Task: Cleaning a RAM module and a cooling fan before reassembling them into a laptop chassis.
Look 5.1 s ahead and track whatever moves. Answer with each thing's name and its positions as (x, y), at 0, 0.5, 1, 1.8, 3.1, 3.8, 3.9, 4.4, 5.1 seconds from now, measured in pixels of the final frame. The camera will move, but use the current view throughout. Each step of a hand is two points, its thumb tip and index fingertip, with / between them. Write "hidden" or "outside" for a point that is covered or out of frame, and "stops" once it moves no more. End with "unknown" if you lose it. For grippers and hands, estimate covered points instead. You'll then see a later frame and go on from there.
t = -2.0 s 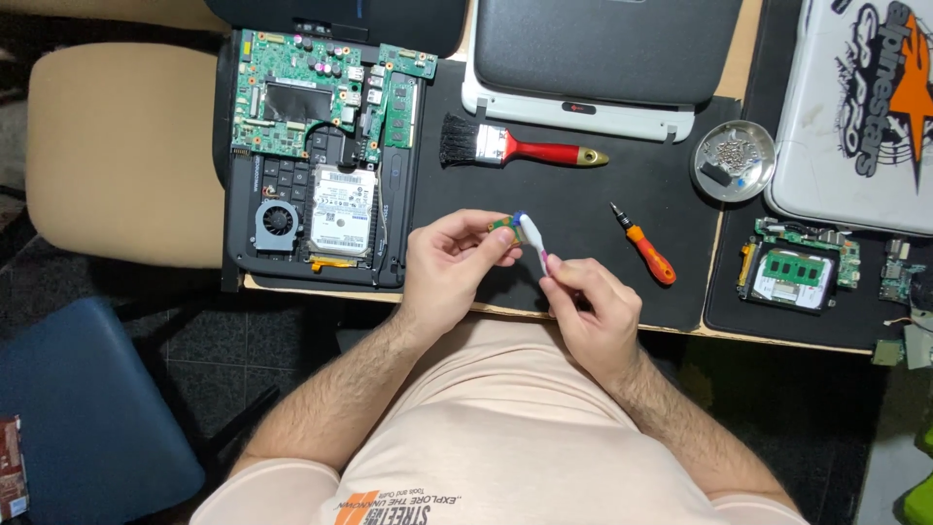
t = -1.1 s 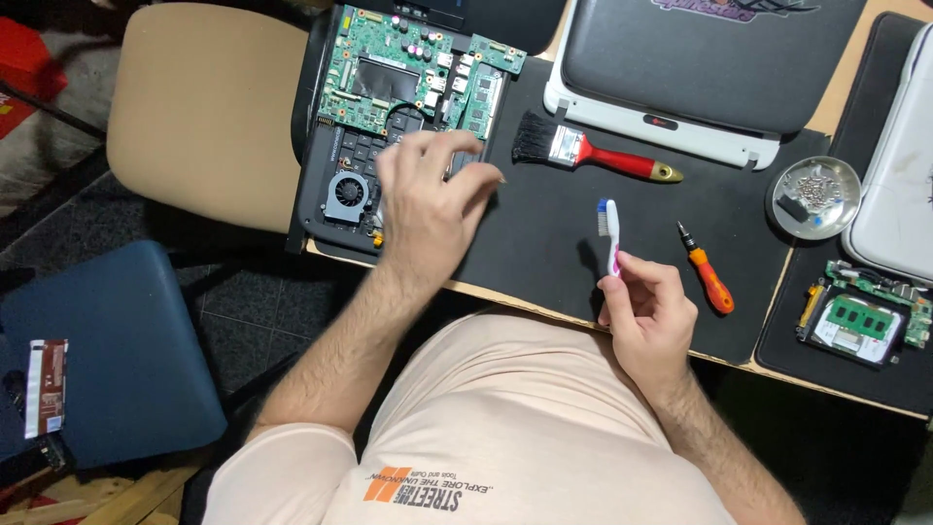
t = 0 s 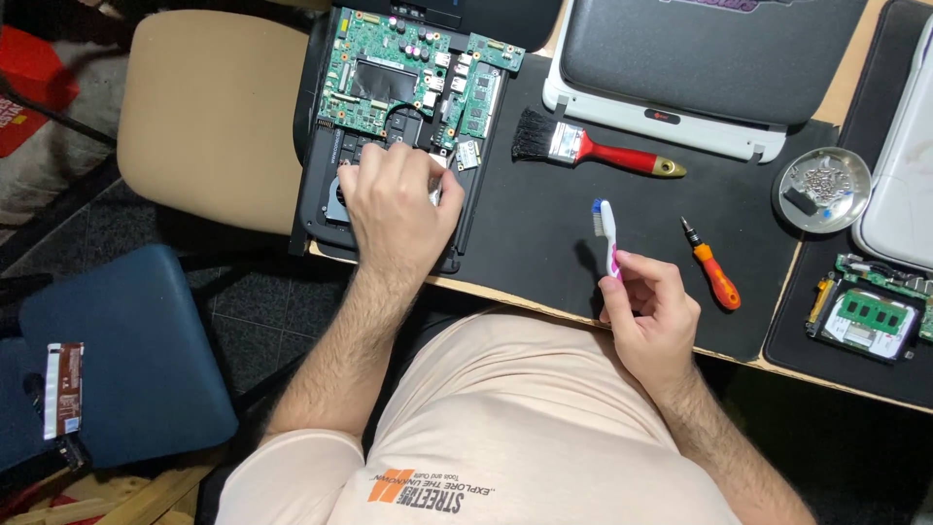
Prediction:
white and pink toothbrush: (611, 262) (611, 263) (609, 262) (652, 271) (594, 264) (601, 262) (595, 262) (597, 257) (602, 259)
thin cable with connectors: hidden (419, 153) (428, 128) (619, 279) (541, 274) (536, 281) (529, 277) (540, 275) (558, 268)
left hand: (440, 177)/(435, 180) (399, 166)/(400, 168) (410, 142)/(413, 144) (625, 295)/(638, 258) (563, 221)/(570, 204) (575, 234)/(577, 221) (564, 221)/(566, 206) (573, 223)/(575, 200) (567, 221)/(569, 207)
right hand: (611, 280)/(623, 256) (610, 279)/(622, 255) (609, 282)/(621, 257) (616, 283)/(655, 256) (601, 282)/(602, 261) (606, 276)/(603, 262) (601, 278)/(601, 263) (604, 274)/(607, 253) (607, 275)/(611, 252)

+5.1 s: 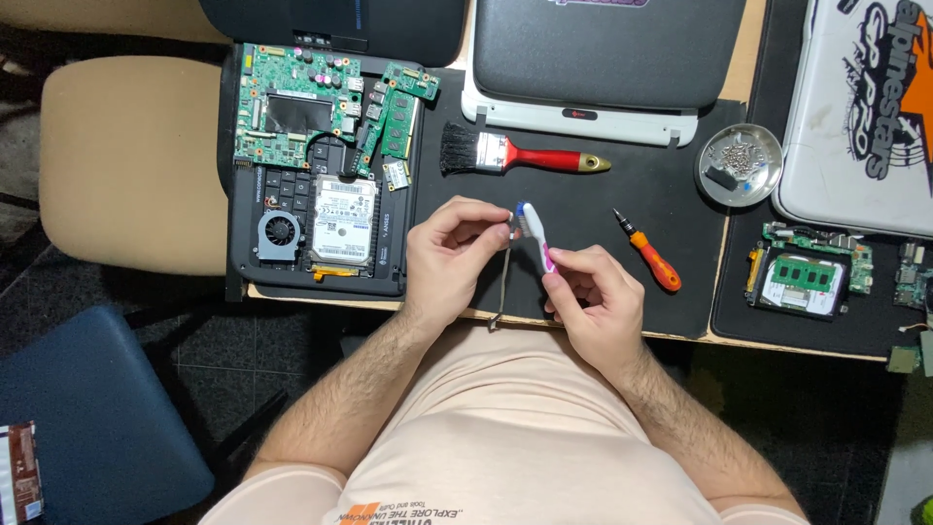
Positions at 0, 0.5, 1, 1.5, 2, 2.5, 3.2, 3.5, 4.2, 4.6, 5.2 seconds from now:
white and pink toothbrush: (545, 258) (541, 257) (539, 259) (538, 260) (598, 237) (598, 244) (571, 254) (556, 259) (547, 258) (552, 255) (540, 259)
thin cable with connectors: (504, 274) (533, 274) (536, 276) (536, 277) (511, 243) (573, 231) (531, 275) (539, 285) (541, 273) (549, 286) (540, 281)
left hand: (506, 227)/(505, 212) (513, 235)/(505, 213) (521, 235)/(513, 212) (515, 229)/(509, 206) (494, 223)/(491, 196) (565, 319)/(587, 311) (525, 229)/(520, 206) (536, 233)/(527, 206) (515, 217)/(517, 201) (535, 235)/(534, 222) (514, 225)/(513, 213)
right hand: (552, 273)/(553, 251) (549, 274)/(547, 251) (549, 271)/(547, 254) (548, 269)/(544, 255) (601, 250)/(596, 229) (569, 265)/(588, 231) (573, 266)/(570, 244) (557, 273)/(561, 248) (553, 270)/(551, 256) (556, 265)/(554, 252) (549, 267)/(545, 256)

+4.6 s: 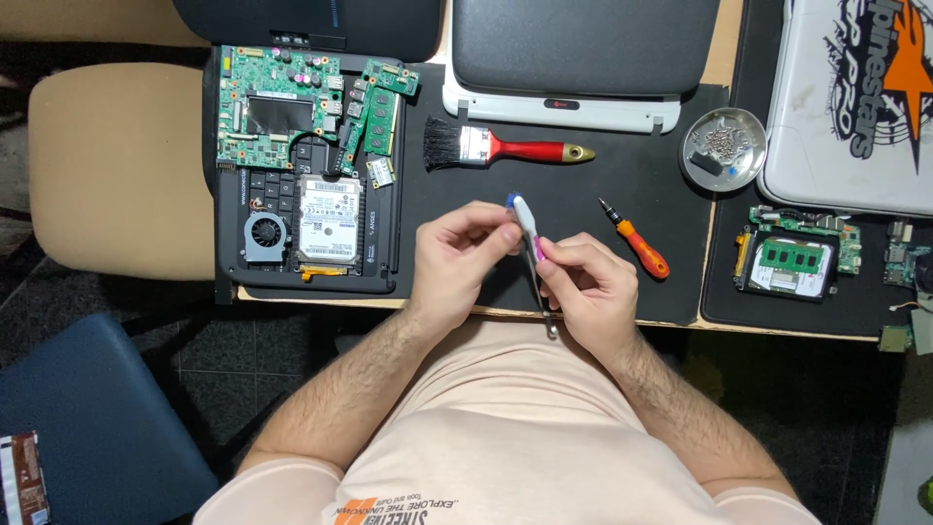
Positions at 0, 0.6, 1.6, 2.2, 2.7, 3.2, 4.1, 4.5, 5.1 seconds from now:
white and pink toothbrush: (536, 248) (525, 251) (534, 249) (527, 251) (525, 251) (522, 253) (567, 237) stops
thin cable with connectors: (535, 279) (528, 273) (514, 270) (521, 267) (521, 273) (517, 271) (489, 252) (356, 182) (402, 108)
left hand: (519, 228)/(517, 215) (497, 219)/(497, 206) (481, 217)/(484, 204) (492, 222)/(495, 211) (497, 220)/(497, 212) (487, 210)/(489, 202) (446, 246)/(444, 234) (351, 225)/(347, 232) (224, 202)/(217, 228)
right hand: (542, 257)/(539, 245) (534, 260)/(530, 249) (546, 260)/(539, 242) (537, 261)/(531, 243) (535, 261)/(530, 247) (532, 260)/(527, 245) (575, 252)/(575, 231) (566, 254)/(571, 236) (568, 259)/(577, 235)

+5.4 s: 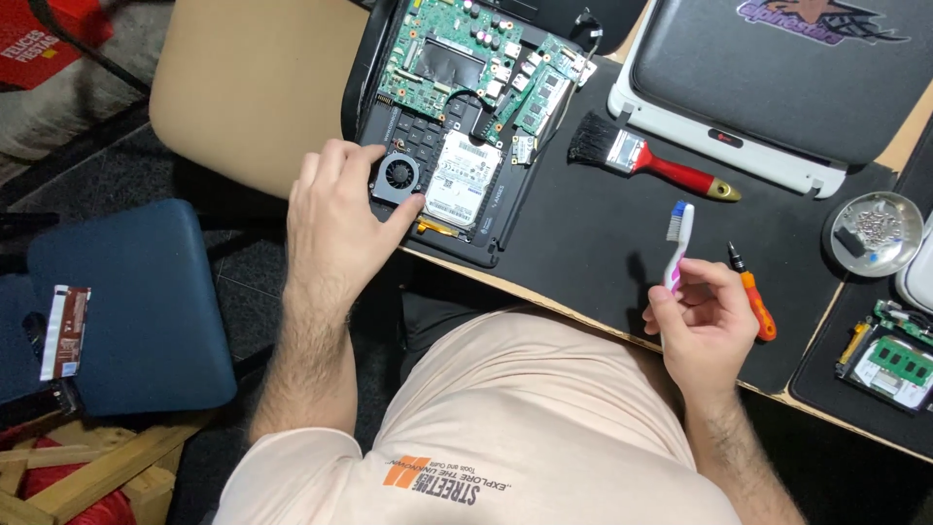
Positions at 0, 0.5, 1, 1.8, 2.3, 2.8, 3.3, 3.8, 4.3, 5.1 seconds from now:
white and pink toothbrush: (672, 271) (636, 256) (788, 243) (762, 239) stops
small grey cooling fan: (397, 178) (396, 181) (610, 261) (638, 259) (644, 260) stops
orange screwdriver: (754, 298) (754, 298) (754, 298) (747, 310) (729, 308) (708, 295) stops
left hand: (412, 201)/(380, 155) (405, 195)/(380, 159) (607, 263)/(599, 257) (627, 282)/(623, 276) (648, 282)/(649, 276) stops
right hand: (659, 291)/(682, 268) (645, 260)/(647, 246) (796, 259)/(799, 258) (756, 315)/(764, 312) (722, 307)/(737, 283) (694, 292)/(733, 275) (689, 291)/(725, 283) (685, 288)/(721, 280) (687, 295)/(693, 267) (715, 314)/(724, 288)

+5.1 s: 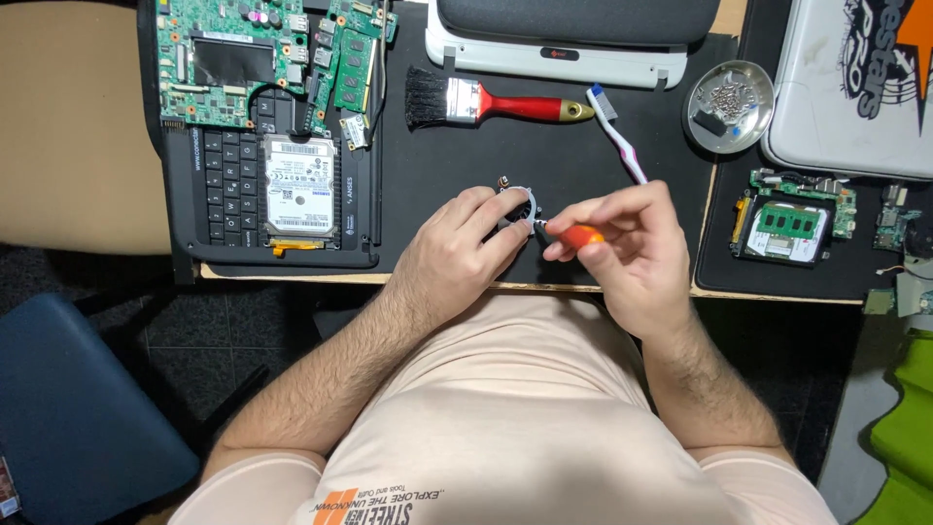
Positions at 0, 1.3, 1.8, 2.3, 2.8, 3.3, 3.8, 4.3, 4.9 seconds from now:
orange screwdriver: (573, 233) (576, 214) (589, 203) (624, 205) (625, 227) (631, 228) (604, 195) (578, 188) (574, 187)
left hand: (523, 229)/(522, 223) (524, 228)/(522, 224) (524, 229)/(523, 224) (535, 213)/(530, 216) (547, 208)/(544, 204) (547, 159)/(547, 158) (524, 231)/(526, 222) stops
right hand: (585, 249)/(592, 215) (604, 212)/(569, 171) (596, 210)/(588, 159) (653, 203)/(632, 173) (655, 221)/(635, 203) (677, 220)/(650, 198) (584, 197)/(627, 153) (561, 188)/(588, 157) (552, 183)/(582, 161)

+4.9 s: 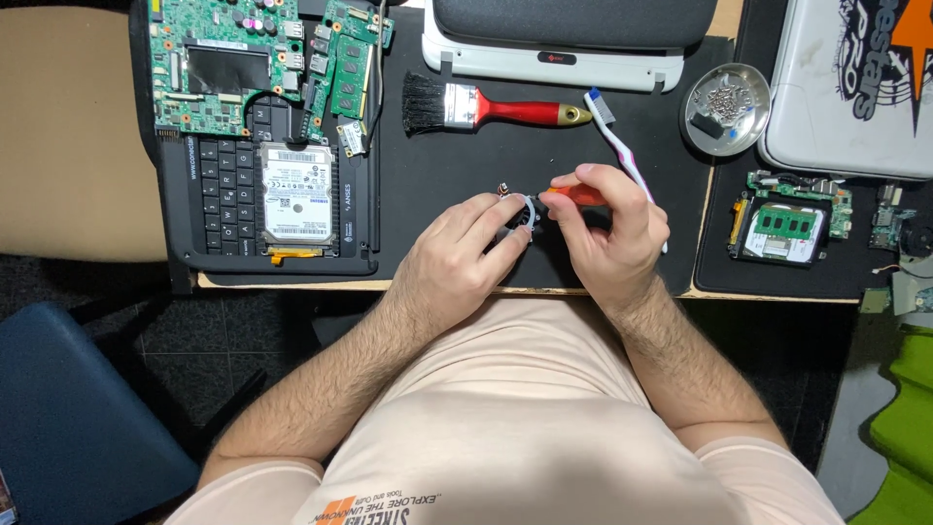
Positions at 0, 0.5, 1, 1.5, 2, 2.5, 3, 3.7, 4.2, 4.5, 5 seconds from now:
small grey cooling fan: (519, 214) (518, 215) (518, 215) (517, 214) (517, 215) (518, 216) (520, 211) (523, 224) (535, 227) (535, 251) (543, 237)
orange screwdriver: (573, 194) (577, 194) (572, 195) (557, 189) (564, 198) (558, 186) (588, 174) (640, 188) (605, 174) stops
left hand: (523, 236)/(524, 229) (521, 235)/(522, 229) (521, 235)/(522, 229) (522, 236)/(523, 228) (522, 236)/(522, 230) (522, 236)/(521, 231) (529, 231)/(525, 223) (536, 165)/(541, 157) (549, 247)/(546, 193) (561, 290)/(563, 219) (533, 257)/(540, 252)
right hand: (551, 190)/(580, 168) (550, 189)/(581, 161) (548, 193)/(574, 165) (577, 194)/(553, 139) (578, 195)/(574, 158) (570, 181)/(565, 166) (606, 173)/(597, 145) (646, 177)/(664, 144) (583, 215)/(584, 186) (561, 249)/(564, 216) (547, 257)/(562, 213)

